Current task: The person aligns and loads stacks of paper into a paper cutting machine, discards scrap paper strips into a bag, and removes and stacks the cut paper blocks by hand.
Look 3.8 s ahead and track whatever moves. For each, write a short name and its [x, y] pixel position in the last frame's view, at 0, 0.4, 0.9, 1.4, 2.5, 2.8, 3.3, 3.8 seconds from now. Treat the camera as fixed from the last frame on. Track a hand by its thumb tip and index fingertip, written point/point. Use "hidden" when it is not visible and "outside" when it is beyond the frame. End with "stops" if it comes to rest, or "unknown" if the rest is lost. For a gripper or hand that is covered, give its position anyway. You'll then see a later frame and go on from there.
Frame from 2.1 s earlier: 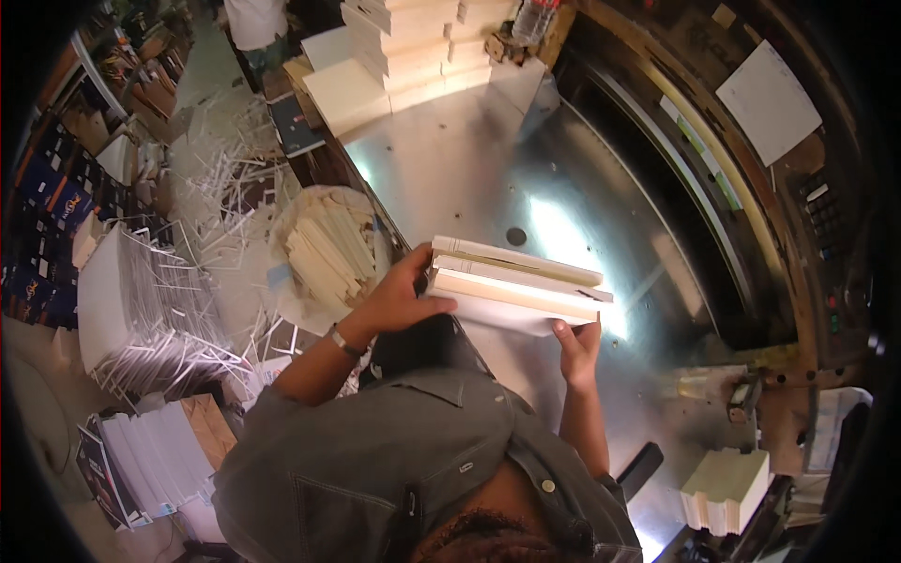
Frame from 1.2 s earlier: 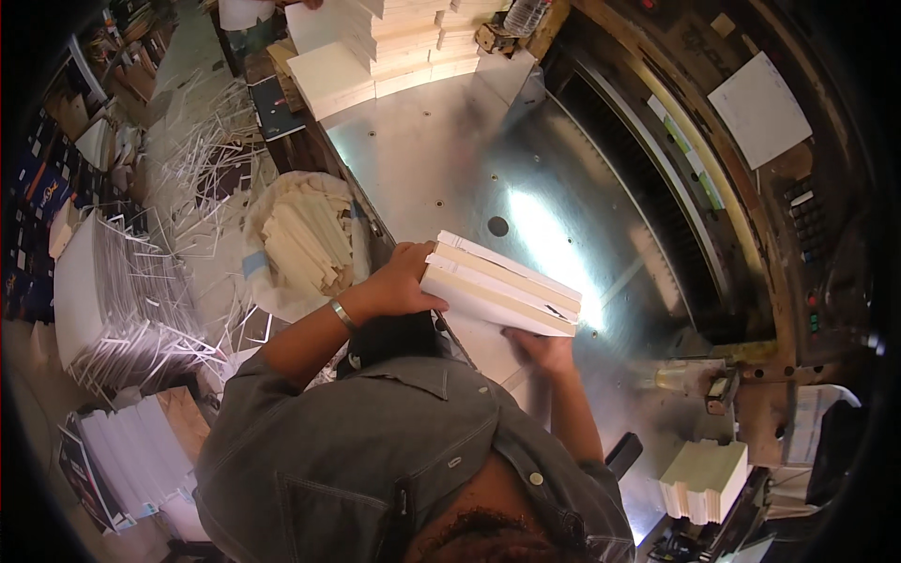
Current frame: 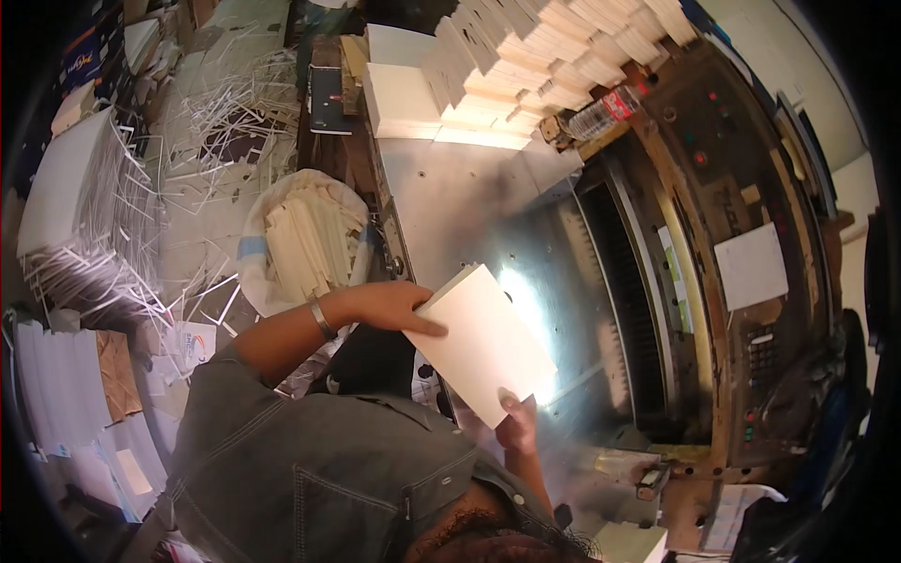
stack of trimmed cream paper blocks: [481, 342] [445, 169] [391, 54] [390, 69] [432, 86] stops
stack of untrimmed cream paper blocks: [631, 545] [631, 545] [631, 545] [631, 545] [631, 545] [631, 545] outside outside
left hand: [440, 327]/[439, 314] [435, 294]/[437, 253] [442, 305]/[446, 267] [441, 310]/[444, 271] [404, 275]/[417, 239] [423, 291]/[439, 251] [444, 318]/[464, 278] [446, 320]/[462, 281]
right hand: [506, 399]/[504, 367] [496, 230]/[476, 214] [433, 84]/[428, 94] [425, 95]/[419, 105] [553, 414]/[563, 396] [609, 538]/[626, 549] [649, 530]/[656, 535] [648, 546]/[663, 543]

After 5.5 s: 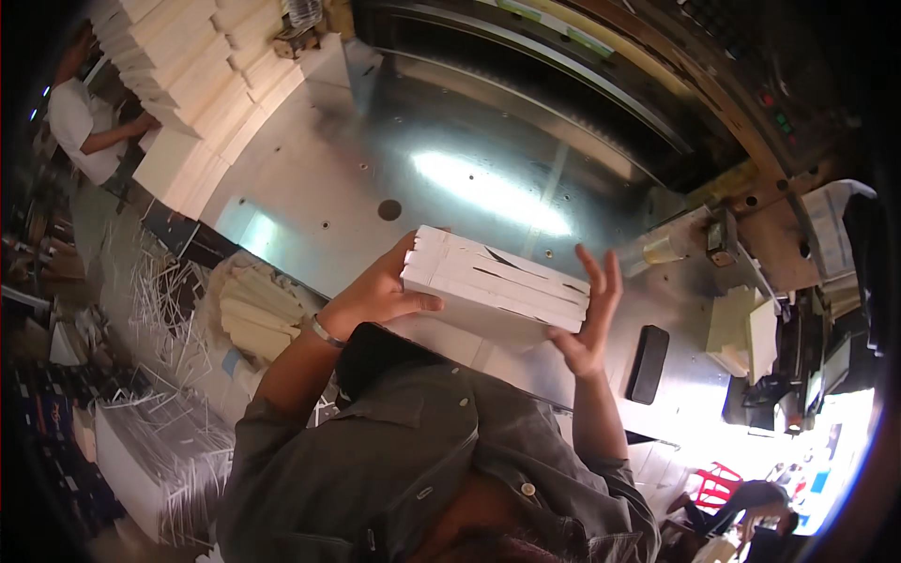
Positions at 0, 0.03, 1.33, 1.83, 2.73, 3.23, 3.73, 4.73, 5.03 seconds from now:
stack of untrimmed cream paper blocks: [494, 286] [489, 284] [491, 278] [492, 281] [549, 281] [506, 250] [467, 282] [486, 278] [507, 277]
left hand: [442, 308]/[440, 233] [440, 307]/[436, 233] [439, 299]/[439, 271] [521, 342]/[547, 219] [520, 320]/[510, 235] [419, 283]/[431, 213] [437, 271]/[426, 243] [438, 252]/[450, 233] [448, 267]/[417, 214]
right hand: [550, 331]/[603, 262] [538, 329]/[588, 265] [509, 325]/[522, 301] [505, 329]/[518, 297] [572, 361]/[614, 296] [550, 277]/[573, 216] [528, 280]/[514, 275] [553, 286]/[528, 273] [533, 290]/[540, 245]

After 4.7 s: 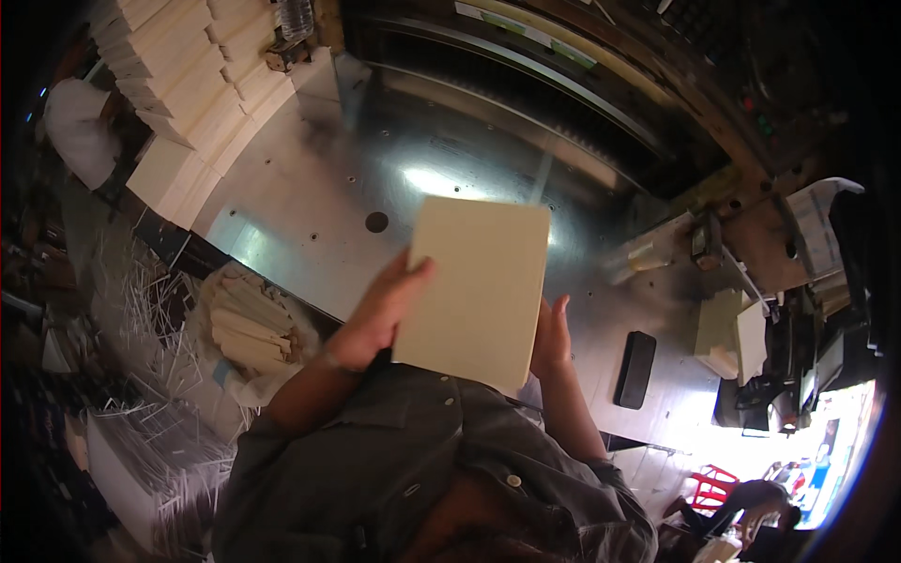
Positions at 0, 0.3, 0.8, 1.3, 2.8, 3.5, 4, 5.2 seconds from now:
stack of untrimmed cream paper blocks: [474, 291] [498, 288] [448, 286] [481, 274] [526, 372] [535, 367] [537, 360] [545, 341]
left hand: [428, 265]/[440, 247] [438, 280]/[407, 228] [411, 310]/[398, 251] [430, 302]/[399, 240] [468, 353]/[481, 307] [476, 361]/[497, 320] [484, 365]/[505, 322] [482, 328]/[496, 268]
right hand: [541, 298]/[516, 286] [521, 302]/[528, 259] [507, 323]/[489, 240] [508, 316]/[523, 287] [534, 401]/[545, 381] [562, 410]/[587, 356] [549, 397]/[570, 352] [556, 393]/[594, 341]

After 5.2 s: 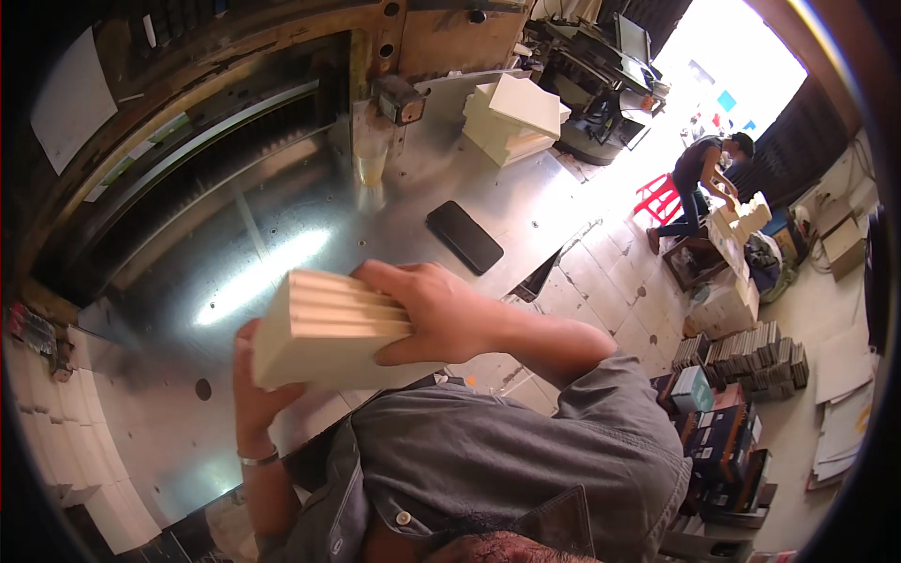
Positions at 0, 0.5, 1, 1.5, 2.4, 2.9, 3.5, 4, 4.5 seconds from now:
stack of untrimmed cream paper blocks: [345, 331] [300, 207] [286, 229] [236, 267] [132, 243] [131, 233] [131, 227] [127, 241] [122, 254]
left hand: [307, 376]/[272, 328] [304, 375]/[264, 328] [335, 351]/[286, 310] [245, 343]/[231, 323] [131, 218]/[124, 255] [132, 219]/[122, 249] [132, 219]/[122, 245] [129, 229]/[121, 247] [128, 234]/[120, 246]
right hand: [391, 354]/[363, 292] [372, 266]/[342, 210] [430, 221]/[387, 181] [331, 230]/[319, 214] [159, 196]/[161, 204] [154, 192]/[154, 197] [153, 192]/[157, 200] [154, 199]/[167, 195] [235, 328]/[204, 297]

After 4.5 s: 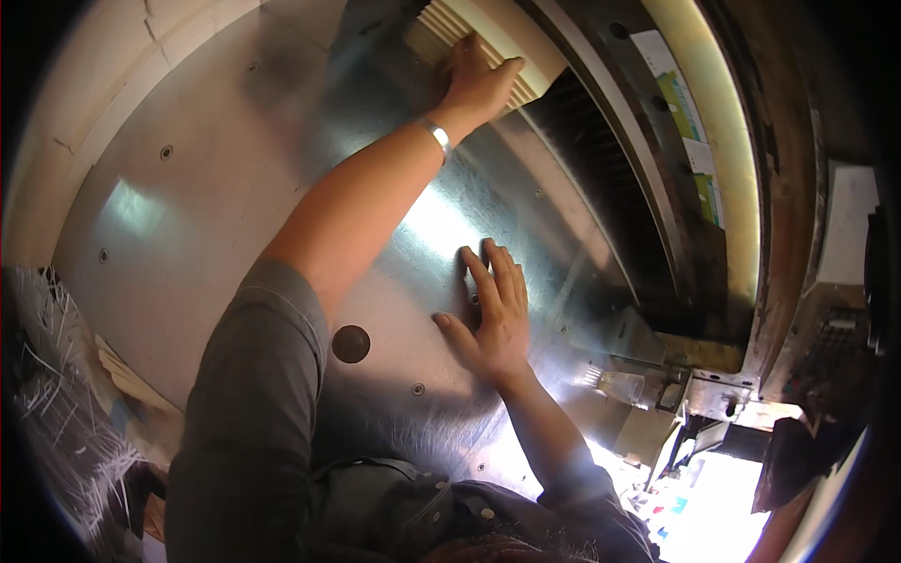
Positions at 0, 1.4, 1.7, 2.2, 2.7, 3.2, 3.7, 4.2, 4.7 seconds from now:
stack of untrimmed cream paper blocks: [661, 449] [661, 449] [661, 449] [661, 449] [661, 449] [660, 425] [633, 477] [558, 495] [466, 482]
left hand: [521, 60]/[485, 31] [445, 37]/[427, 19] [425, 157]/[424, 111] [383, 246]/[376, 182] [376, 246]/[372, 183] unknown
right hand: [439, 315]/[471, 252] [417, 295]/[457, 229] [416, 284]/[445, 231] [645, 466]/[648, 465] [651, 443]/[647, 448] [654, 435]/[644, 435] [616, 490]/[616, 476] [522, 511]/[552, 457] [458, 517]/[530, 501]

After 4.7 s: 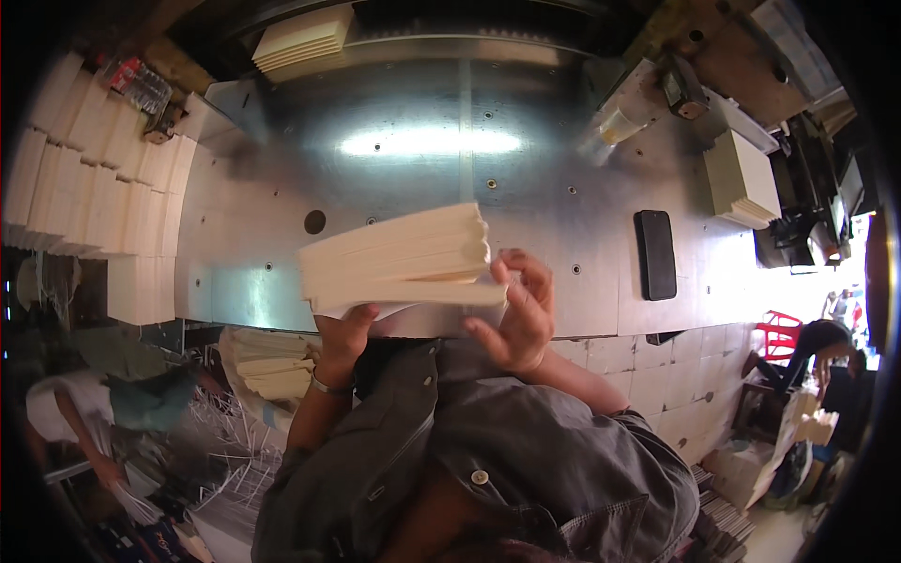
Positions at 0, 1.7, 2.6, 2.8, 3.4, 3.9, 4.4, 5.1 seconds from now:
stack of untrimmed cream paper blocks: [401, 260] [402, 241] [495, 257] [501, 254] [517, 298] [524, 297] [531, 296] [540, 304]
left hand: [373, 311]/[344, 263] [396, 275]/[351, 207] [445, 294]/[405, 228] [450, 294]/[400, 223] [457, 316]/[442, 259] [464, 320]/[451, 262] [469, 321]/[462, 257] [477, 316]/[470, 254]
right hand: [456, 319]/[500, 260] [451, 258]/[465, 186] [550, 287]/[568, 252] [543, 289]/[555, 266] [540, 318]/[543, 296] [542, 333]/[548, 309] [539, 341]/[552, 315] [541, 340]/[554, 318]

